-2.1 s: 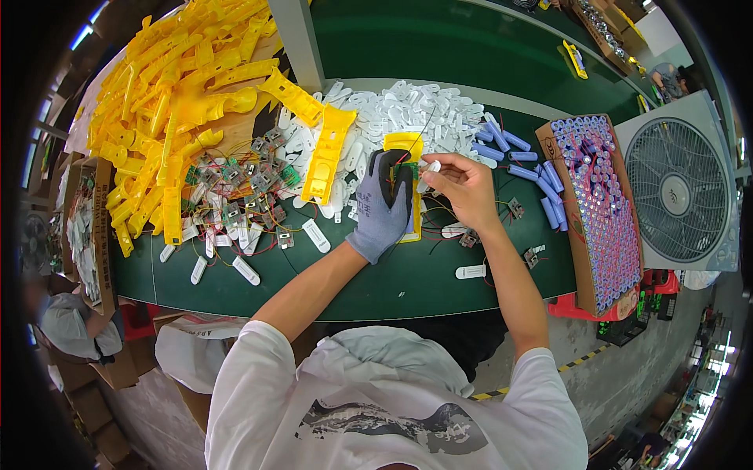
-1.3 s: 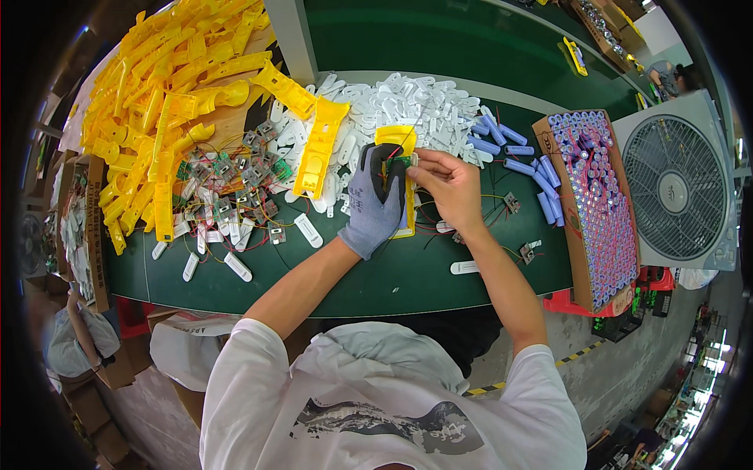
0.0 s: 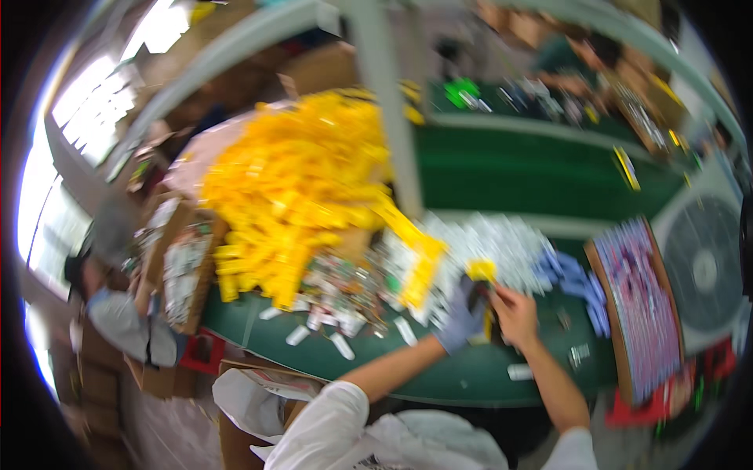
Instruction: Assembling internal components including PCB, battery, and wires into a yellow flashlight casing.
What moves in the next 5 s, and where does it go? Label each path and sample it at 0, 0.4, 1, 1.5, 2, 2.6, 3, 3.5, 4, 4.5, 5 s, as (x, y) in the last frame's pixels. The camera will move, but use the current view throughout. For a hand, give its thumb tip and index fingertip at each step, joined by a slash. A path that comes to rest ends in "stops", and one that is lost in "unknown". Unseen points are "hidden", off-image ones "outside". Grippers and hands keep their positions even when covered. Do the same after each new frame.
yellow flashlight casing with battery: (480, 300) (477, 296) (437, 150) (433, 156) (454, 165) (475, 162) stops
yellow flashlight casing: (421, 273) (421, 273) (421, 273) (421, 273) (421, 273) (421, 273) (421, 273) (404, 264) (455, 306) (507, 366) (506, 379)
green circuit board with wires: (575, 355) (575, 355) (575, 355) (575, 355) (575, 355) (575, 355) (575, 355) (575, 355) (575, 355) (545, 357) (537, 360)
left hand: (482, 299)/(479, 280) (482, 295)/(480, 280) (456, 133)/(449, 123) (447, 146)/(437, 148) (476, 135)/(461, 113) (439, 404)/(441, 393) (382, 308)/(377, 297) (417, 286)/(394, 256) (471, 345)/(461, 322) (512, 383)/(516, 356) (514, 378)/(516, 358)
right hand: (491, 296)/(491, 285) (489, 309)/(490, 284) (531, 407)/(542, 399) (530, 403)/(549, 401) (498, 384)/(512, 370) (464, 385)/(474, 371) (460, 389)/(470, 376) (475, 415)/(478, 411) (504, 405)/(503, 394) (509, 377)/(509, 367) (509, 375)/(507, 370)

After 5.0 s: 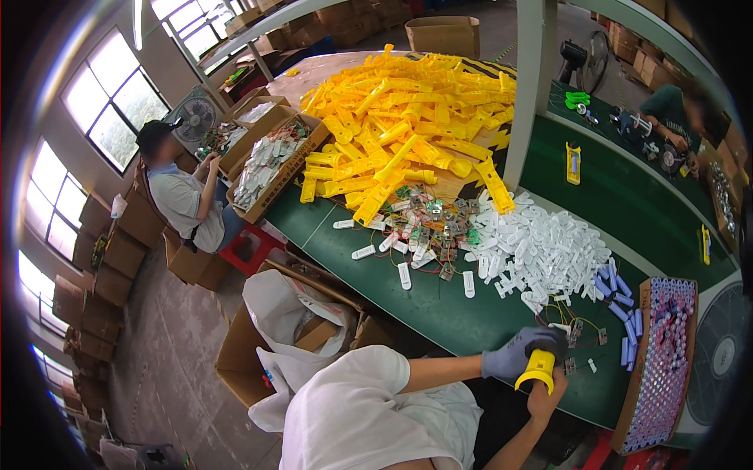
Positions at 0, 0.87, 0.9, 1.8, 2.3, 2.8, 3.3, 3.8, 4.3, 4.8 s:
yellow flashlight casing: (538, 371) (543, 340) (543, 340) (554, 356) (531, 294) (586, 222) (589, 267) (577, 232) (590, 247) (585, 226)
green circuit board with wires: (569, 365) (564, 357) (563, 355) hidden hidden (553, 360) (562, 365) (570, 364) (560, 349) (553, 356)
left hand: (546, 371)/(557, 353) (581, 391)/(590, 396) (581, 391)/(591, 396) (612, 421)/(628, 421) (595, 359)/(615, 343) (592, 262)/(599, 253) (587, 311)/(597, 295) (577, 268)/(587, 235) (584, 282)/(597, 248) (583, 263)/(594, 227)
right hand: (540, 369)/(541, 364) (532, 336)/(544, 326) (528, 336)/(541, 326) (530, 342)/(546, 332) (551, 335)/(564, 328) (555, 361)/(567, 339) (559, 347)/(573, 337) (560, 365)/(579, 350) (540, 349)/(558, 331) (531, 353)/(558, 335)

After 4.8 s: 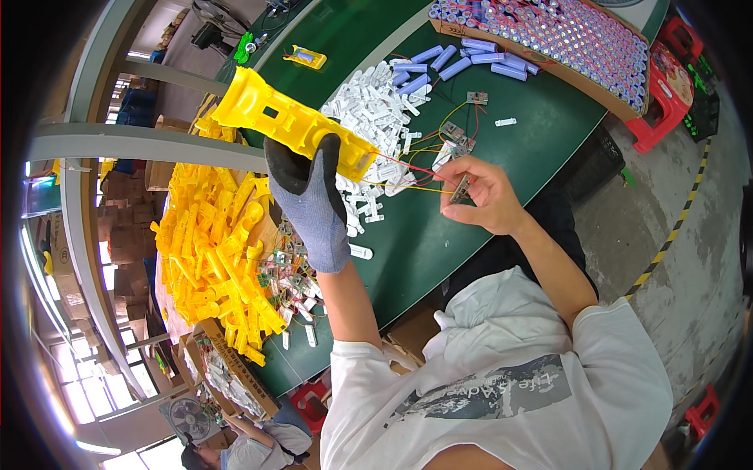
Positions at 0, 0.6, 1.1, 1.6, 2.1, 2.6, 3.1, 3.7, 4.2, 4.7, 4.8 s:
yellow flashlight casing: (294, 123) (402, 153) (451, 185) (452, 186) (452, 187) (453, 186) (453, 188) (452, 191) (460, 181) stops
green circuit board with wires: (461, 189) (461, 155) (451, 165) (450, 167) (452, 169) (451, 169) (449, 169) (451, 174) (459, 163) (456, 168) (454, 168)
left hand: (333, 138)/(294, 113) (403, 156)/(398, 128) (438, 179)/(445, 166) (441, 179)/(444, 165) (435, 178)/(441, 162) (435, 176)/(444, 163) (442, 180)/(440, 164) (438, 179)/(443, 167) (442, 171)/(443, 161) (440, 179)/(439, 166) (438, 179)/(438, 166)
right hand: (447, 217)/(434, 177) (465, 162)/(458, 179) (454, 171)/(472, 179) (462, 162)/(470, 170) (464, 164)/(470, 172) (463, 162)/(469, 169) (461, 164)/(469, 172) (461, 174)/(467, 178) stops

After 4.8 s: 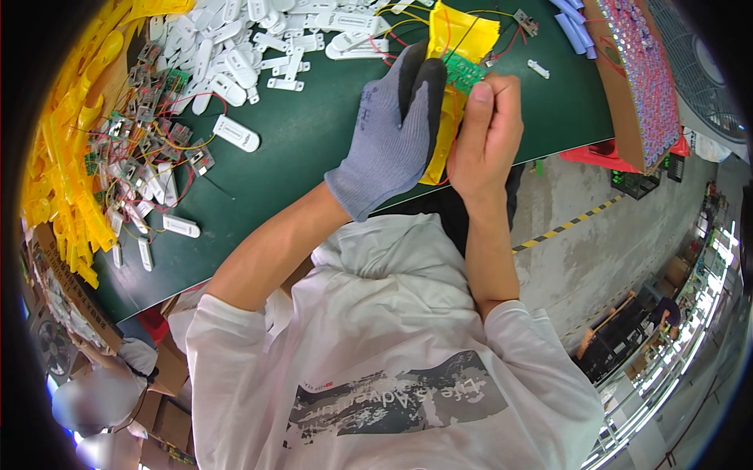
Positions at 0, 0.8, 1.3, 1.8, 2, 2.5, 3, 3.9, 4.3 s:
yellow flashlight casing: (453, 92) (434, 95) (432, 96) (430, 93) (423, 89) (427, 92) (429, 99) (390, 60) (412, 61)
green circuit board with wires: (464, 74) (446, 89) (443, 88) (440, 75) (435, 70) (438, 73) (436, 75) (387, 39) (396, 37)
left hand: (435, 73)/(435, 56) (417, 91)/(414, 50) (415, 90)/(414, 52) (419, 77)/(414, 54) (415, 73)/(411, 49) (415, 75)/(414, 46) (412, 77)/(418, 57) (373, 55)/(379, 39) (338, 106)/(342, 60)
right hand: (477, 88)/(473, 94) (458, 101)/(462, 103) (452, 92)/(462, 92) (459, 82)/(454, 89) (453, 77)/(447, 84) (456, 80)/(447, 92) (457, 79)/(447, 101) (456, 79)/(450, 55) (438, 116)/(457, 72)

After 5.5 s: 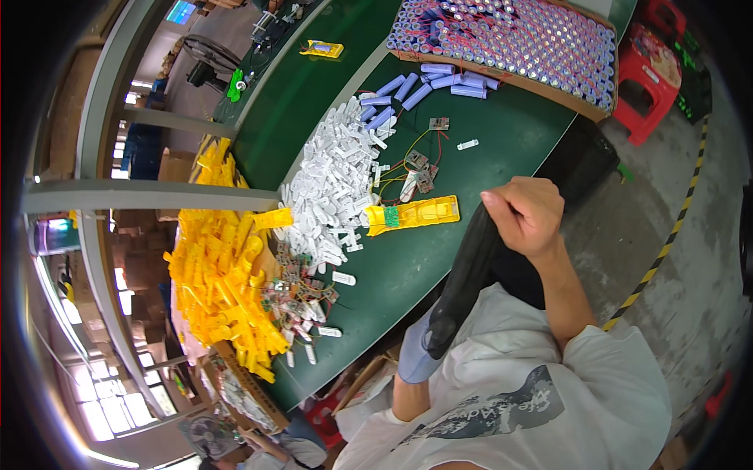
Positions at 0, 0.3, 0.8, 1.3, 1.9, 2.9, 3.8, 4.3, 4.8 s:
grey and black work glove: (453, 300) (442, 286) (549, 208) (447, 165) outside (85, 92) hidden hidden hidden
left hand: (451, 318)/(446, 295) (456, 289)/(448, 275) (487, 329)/(497, 290) (499, 283)/(479, 257) (483, 270)/(472, 257) (551, 117)/(540, 51) (412, 133)/(392, 89) unknown
right hand: (481, 194)/(490, 202) (444, 262)/(453, 235) (564, 121)/(568, 125) (476, 69)/(489, 72) outside unknown

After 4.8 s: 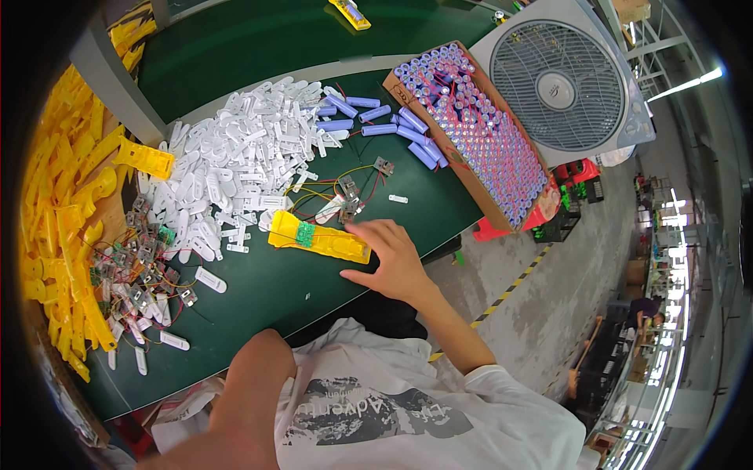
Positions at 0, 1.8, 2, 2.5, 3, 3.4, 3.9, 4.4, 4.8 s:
yellow flashlight casing: (319, 239) (330, 260) (330, 258) (325, 264) stops
green circuit board with wires: (305, 234) hidden (309, 260) (310, 270) stops
purple battery with wires: (379, 129) (379, 129) (369, 125) (363, 239) (344, 252) (373, 240) (412, 223) (401, 224) (343, 253)
right hand: (346, 265)/(349, 230) (380, 149)/(379, 135) (366, 135)/(358, 121) (371, 239)/(366, 218) (349, 261)/(341, 243) (372, 248)/(374, 230) (420, 230)/(415, 226) (404, 232)/(403, 226) (358, 257)/(354, 251)

